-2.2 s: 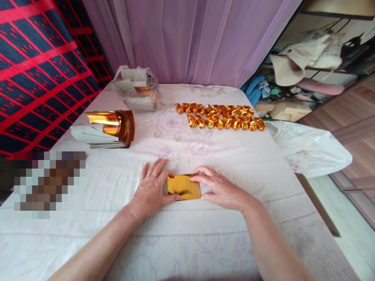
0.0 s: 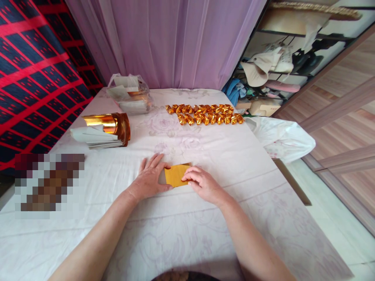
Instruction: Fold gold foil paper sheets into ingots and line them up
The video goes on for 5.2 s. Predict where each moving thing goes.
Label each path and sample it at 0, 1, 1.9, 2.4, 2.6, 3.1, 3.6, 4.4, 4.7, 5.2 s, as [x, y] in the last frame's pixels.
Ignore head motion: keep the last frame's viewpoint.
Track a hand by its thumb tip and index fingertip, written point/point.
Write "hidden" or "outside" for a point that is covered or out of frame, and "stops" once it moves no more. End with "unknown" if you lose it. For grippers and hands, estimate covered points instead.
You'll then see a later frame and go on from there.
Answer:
gold foil paper sheet: [178, 175] [178, 174] [177, 173] [180, 172] [179, 171] [180, 173] [180, 173] [191, 167] [185, 171] [184, 171]
left hand: [169, 187]/[169, 170] [168, 187]/[168, 168] [168, 187]/[167, 166] [168, 186]/[168, 167] [169, 186]/[168, 167] [173, 186]/[168, 170] [169, 188]/[168, 171] [171, 185]/[168, 168] [182, 184]/[182, 181] [181, 185]/[179, 185]
right hand: [191, 181]/[182, 182] [196, 180]/[183, 177] [190, 189]/[186, 180] [192, 185]/[190, 175] [192, 184]/[190, 174] [184, 193]/[178, 183] [199, 183]/[193, 175] [196, 182]/[191, 175] [189, 183]/[185, 175] [187, 182]/[185, 175]

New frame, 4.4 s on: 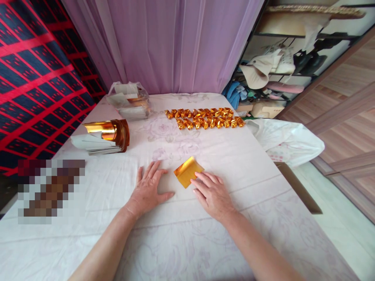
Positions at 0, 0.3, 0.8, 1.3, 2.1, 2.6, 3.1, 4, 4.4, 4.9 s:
gold foil paper sheet: [189, 173] [183, 177] [181, 177] [181, 177] [178, 176] stops
left hand: [169, 191]/[166, 173] [179, 191]/[178, 187] [178, 192]/[176, 191] [179, 192]/[176, 190] [173, 189]/[171, 185] [172, 184]/[173, 184] [173, 185]/[173, 183] [169, 183]/[169, 186] stops
right hand: [194, 188]/[189, 181] [186, 189]/[183, 181] [185, 188]/[183, 181] [183, 189]/[182, 183] [180, 185]/[180, 182] [182, 186]/[180, 183] [181, 184]/[181, 183] [192, 178]/[192, 180] [191, 175]/[195, 179] [190, 174]/[195, 179]

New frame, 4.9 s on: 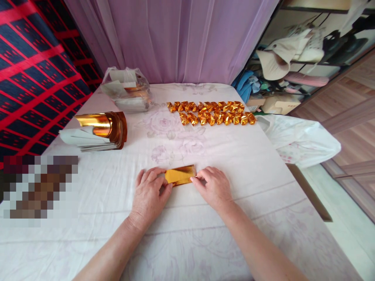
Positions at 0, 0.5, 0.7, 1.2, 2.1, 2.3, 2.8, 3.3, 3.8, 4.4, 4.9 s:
left hand: [169, 183]/[167, 188] [169, 182]/[167, 188] [168, 182]/[167, 188] [169, 183]/[167, 189] [168, 183]/[166, 185] [168, 183]/[167, 185] [173, 184]/[168, 185] [172, 184]/[167, 185] [172, 184]/[167, 185] [172, 183]/[168, 185] [178, 194]/[180, 188]
right hand: [193, 176]/[198, 182] [193, 175]/[198, 181] [193, 176]/[198, 181] [193, 175]/[199, 181] [193, 175]/[195, 179] [194, 176]/[193, 178] [182, 178]/[193, 178] [189, 176]/[194, 178] [197, 175]/[194, 177] [192, 178]/[186, 178] [189, 178]/[185, 180]

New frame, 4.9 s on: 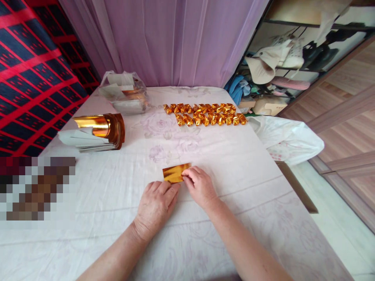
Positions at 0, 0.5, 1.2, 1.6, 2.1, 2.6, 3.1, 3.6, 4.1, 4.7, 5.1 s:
left hand: [175, 190]/[178, 185] [178, 192]/[179, 183] [171, 192]/[173, 185] [167, 190]/[168, 188] [166, 189]/[167, 188] [174, 193]/[175, 184] [172, 193]/[172, 186] [167, 192]/[166, 188] [174, 198]/[175, 186] [174, 196]/[174, 182] [175, 196]/[176, 182]
right hand: [186, 175]/[182, 178] [186, 176]/[182, 177] [186, 175]/[182, 178] [186, 176]/[183, 178] [178, 179]/[181, 179] [187, 178]/[184, 180] [187, 178]/[184, 180] [187, 178]/[184, 180] [187, 177]/[183, 180] [182, 186]/[176, 181] [185, 182]/[183, 183]

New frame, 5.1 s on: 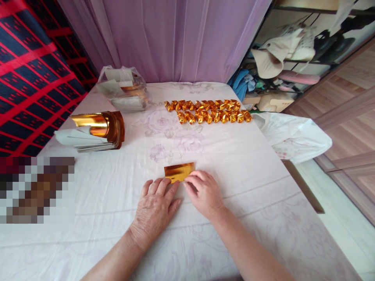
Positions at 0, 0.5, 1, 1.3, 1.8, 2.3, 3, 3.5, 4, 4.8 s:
gold foil paper sheet: [179, 173] [179, 172] [178, 173] [179, 172] [179, 173] [178, 173] [175, 173] [179, 175] [177, 178] [180, 192]
left hand: [177, 197]/[178, 183] [177, 197]/[177, 183] [177, 197]/[177, 183] [176, 196]/[177, 183] [179, 197]/[180, 182] [171, 196]/[173, 185] [163, 184]/[160, 172] [163, 185]/[163, 182] [158, 185]/[162, 182] [160, 187]/[158, 187]
right hand: [187, 182]/[185, 184] [189, 177]/[187, 179] [192, 177]/[189, 179] [196, 176]/[192, 178] [193, 177]/[192, 178] [194, 177]/[192, 179] [192, 178]/[189, 175] [195, 180]/[193, 176] [194, 179]/[191, 176] [193, 180]/[199, 190]

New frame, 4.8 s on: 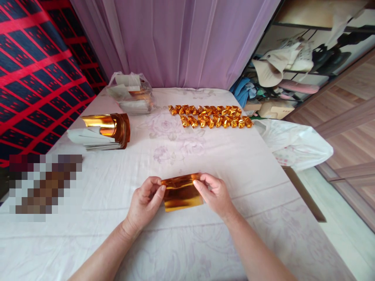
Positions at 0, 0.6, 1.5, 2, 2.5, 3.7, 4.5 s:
gold foil paper sheet: [182, 192] [182, 184] [182, 181] [182, 181] [181, 175] stops
left hand: [163, 186]/[162, 187] [175, 197]/[178, 190] [172, 195]/[178, 190] [171, 193]/[175, 190] [172, 195]/[179, 179] [191, 216]/[191, 190] [191, 215]/[190, 191]
right hand: [195, 181]/[201, 191] [196, 176]/[195, 180] [196, 185]/[190, 184] [194, 195]/[192, 190] [192, 181]/[193, 184] [192, 178]/[191, 179] [194, 179]/[196, 179]

